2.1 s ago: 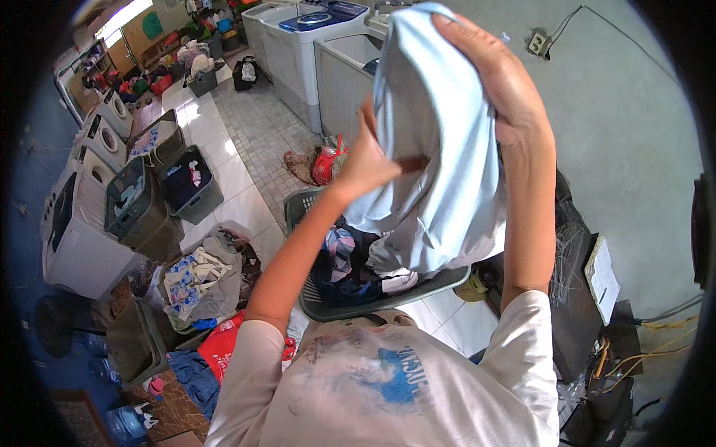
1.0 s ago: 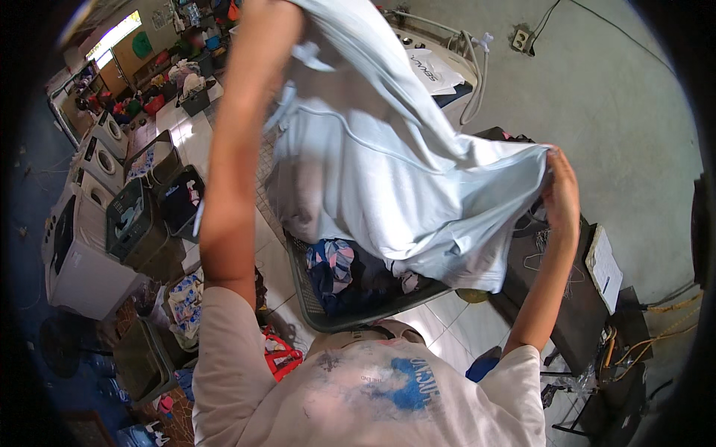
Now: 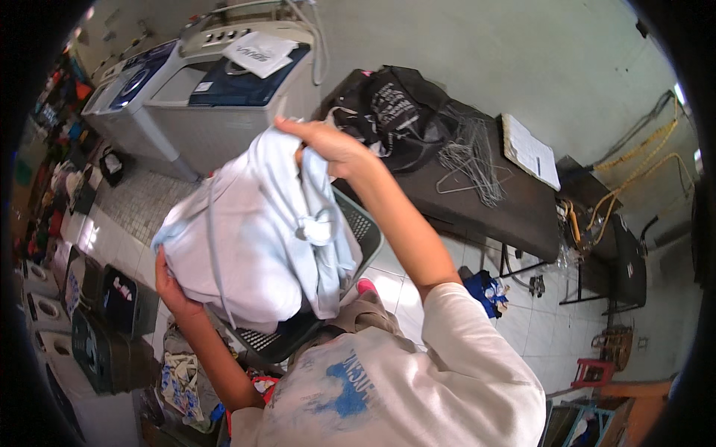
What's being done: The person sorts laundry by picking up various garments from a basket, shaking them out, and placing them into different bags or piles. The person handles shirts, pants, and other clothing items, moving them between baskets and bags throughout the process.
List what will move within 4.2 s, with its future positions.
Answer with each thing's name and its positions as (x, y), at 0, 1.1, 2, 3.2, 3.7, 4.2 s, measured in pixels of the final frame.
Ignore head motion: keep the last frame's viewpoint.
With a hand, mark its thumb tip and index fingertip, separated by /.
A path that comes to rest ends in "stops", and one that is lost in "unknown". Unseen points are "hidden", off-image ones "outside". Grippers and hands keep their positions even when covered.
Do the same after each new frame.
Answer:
light blue jacket: (257, 235) (318, 249) (308, 245) (292, 259) (290, 271) (286, 258)
wire hanger: (470, 175) (477, 187) (426, 169) (314, 200) (294, 236) (207, 237)
left hand: (164, 254)/(175, 237) (293, 285)/(293, 286) (256, 271)/(256, 275) (258, 265)/(260, 271) (243, 271)/(250, 287) (214, 279)/(218, 293)
right hand: (285, 126)/(284, 147) (470, 165)/(475, 163) (430, 160)/(425, 162) (317, 187)/(310, 194) (307, 261)/(318, 263) (311, 195)/(296, 195)

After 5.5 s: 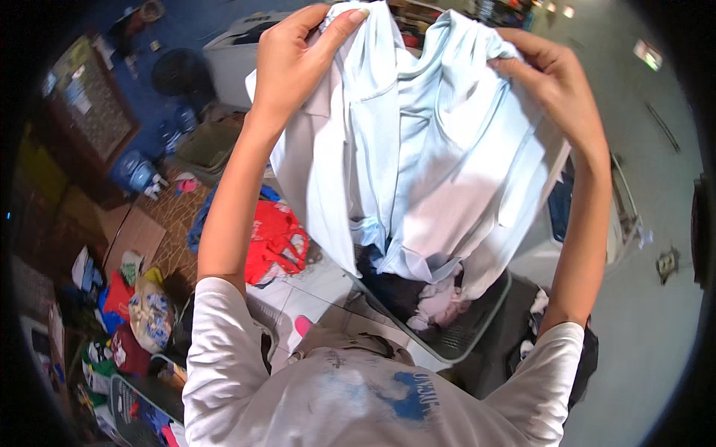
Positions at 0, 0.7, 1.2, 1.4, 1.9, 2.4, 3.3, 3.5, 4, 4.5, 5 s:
light blue jacket: (414, 151) (167, 126) (160, 162) (162, 180) (215, 220) (212, 212) (220, 210) stops
small white garment: hidden hidden hidden hidden hidden hidden (427, 268) (427, 268) (444, 285) (418, 268) (437, 238)
left hand: (349, 20)/(339, 16) (152, 195)/(159, 190) (158, 184)/(165, 192) (165, 190)/(172, 195) (220, 233)/(222, 238) (249, 288)/(247, 297) (231, 263)/(229, 260) (239, 272)/(239, 268) (266, 283)/(266, 276) (356, 249)/(359, 247) (414, 241)/(416, 240)
right hand: (507, 62)/(494, 38) (164, 38)/(162, 34) (165, 112)/(161, 108) (177, 137)/(172, 133) (222, 185)/(215, 184) (206, 182)/(202, 174) (296, 215)/(295, 202) (329, 223)/(330, 211) (416, 296)/(430, 294) (412, 277)/(414, 285) (453, 253)/(445, 251)

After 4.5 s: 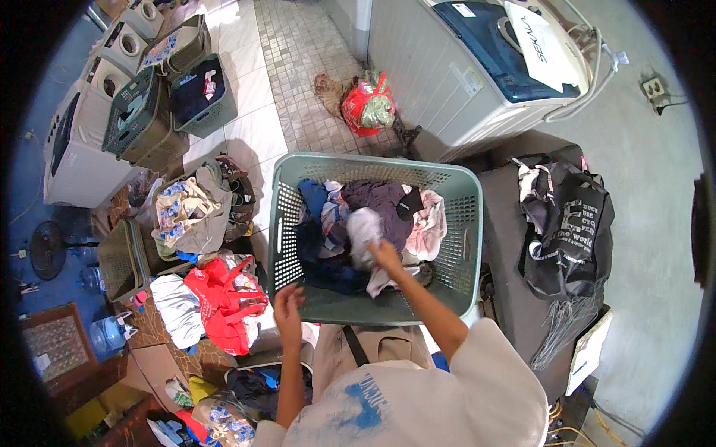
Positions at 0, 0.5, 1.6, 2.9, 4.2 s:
small white garment: (365, 235) (356, 253) (542, 282) (547, 241) (547, 241)
blue bra: (312, 199) (312, 199) (312, 199) (345, 276) (547, 253)
blue and pink striped shirt: (333, 218) (333, 218) (333, 218) (346, 241) (367, 235)
left hand: (289, 296)/(290, 287) (335, 257)/(337, 241) (374, 201)/(370, 201) (360, 265)/(361, 277) (358, 245)/(346, 225)
right hand: (366, 246)/(374, 246) (390, 253)/(379, 253) (562, 258)/(565, 241) (379, 289)/(379, 272) (562, 255)/(576, 256)

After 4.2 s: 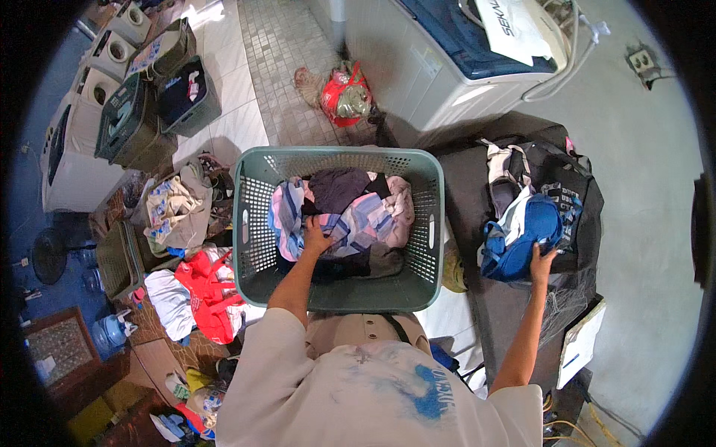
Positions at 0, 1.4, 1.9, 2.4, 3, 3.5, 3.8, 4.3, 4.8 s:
blue and pink striped shirt: (341, 223) (348, 230) (353, 214) (372, 238) (335, 271) (373, 260) (400, 276) (416, 290) (417, 289)
left hand: (329, 233)/(317, 214) (230, 204)/(236, 173) (180, 147)/(190, 126) (329, 294)/(348, 252) (314, 252)/(333, 240) (307, 195)/(294, 175) (381, 233)/(403, 213) (428, 277)/(453, 258) (431, 278)/(451, 256)
right hand: (542, 241)/(558, 242) (515, 258)/(504, 263) (582, 281)/(565, 270) (439, 248)/(442, 198) (336, 288)/(350, 240) (460, 310)/(469, 298) (453, 338)/(455, 327) (548, 299)/(551, 294) (552, 299)/(556, 296)

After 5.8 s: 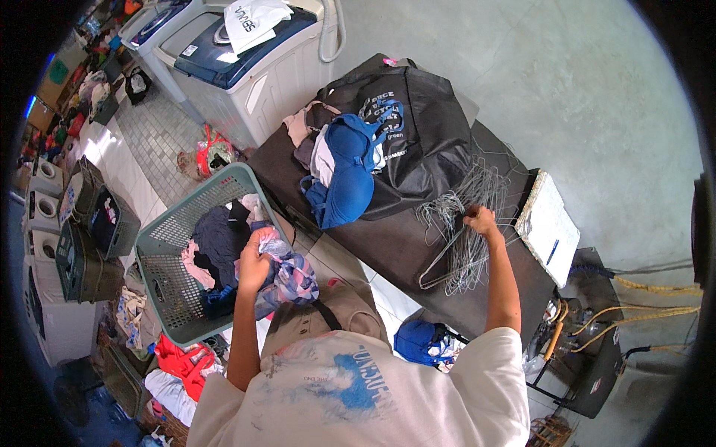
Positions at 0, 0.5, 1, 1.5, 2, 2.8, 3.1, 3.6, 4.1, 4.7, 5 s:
wire hanger: (459, 248) (463, 235) (464, 239) (466, 239) (455, 227) (454, 222) (467, 218) (485, 226) (500, 242) (497, 251) (493, 242)
left hand: (266, 257)/(272, 231) (267, 255)/(276, 231) (263, 256)/(273, 233) (264, 257)/(272, 234) (266, 259)/(275, 235) (264, 261)/(273, 237) (266, 257)/(276, 235) (261, 254)/(267, 231) (266, 257)/(274, 234) (264, 248)/(270, 226) (250, 226)/(247, 212)
right hand: (466, 220)/(469, 213) (485, 208)/(485, 206) (480, 204)/(481, 204) (482, 197)/(488, 197) (477, 194)/(485, 191) (482, 181)/(484, 180) (494, 181)/(498, 180) (521, 191)/(524, 194) (536, 218)/(536, 220) (511, 237)/(508, 239) (523, 245)/(515, 249)

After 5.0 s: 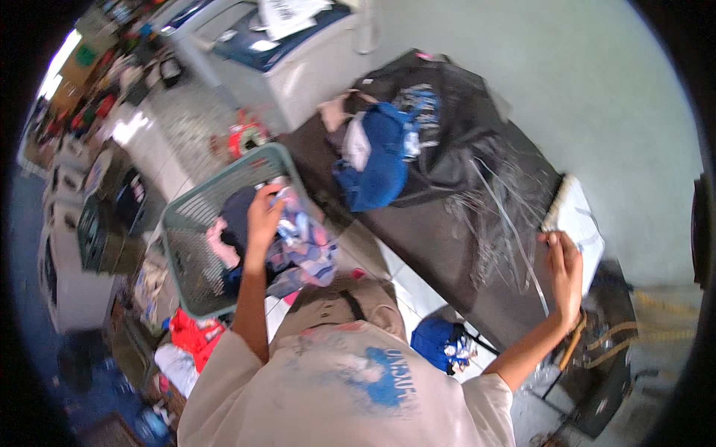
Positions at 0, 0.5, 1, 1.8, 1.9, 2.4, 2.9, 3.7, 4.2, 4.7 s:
blue and pink striped shirt: (302, 244) (291, 229) (266, 203) (146, 399) (147, 397) (129, 415) (176, 397) (185, 376) stops
wire hanger: (520, 232) (332, 262) (238, 198) (113, 401) (115, 405) hidden (132, 407) (160, 390) hidden hidden
left hand: (282, 203)/(280, 189) (306, 212)/(302, 193) (278, 277)/(254, 268) (123, 436)/(122, 430) (125, 442)/(124, 436) (158, 428)/(160, 424) (178, 393)/(185, 391) (255, 380)/(260, 380) (257, 380)/(259, 379) (243, 390)/(241, 387)
right hand: (550, 237)/(541, 242) (325, 215)/(323, 227) (226, 162)/(224, 171) (92, 390)/(100, 385) (97, 396)/(104, 391) unknown

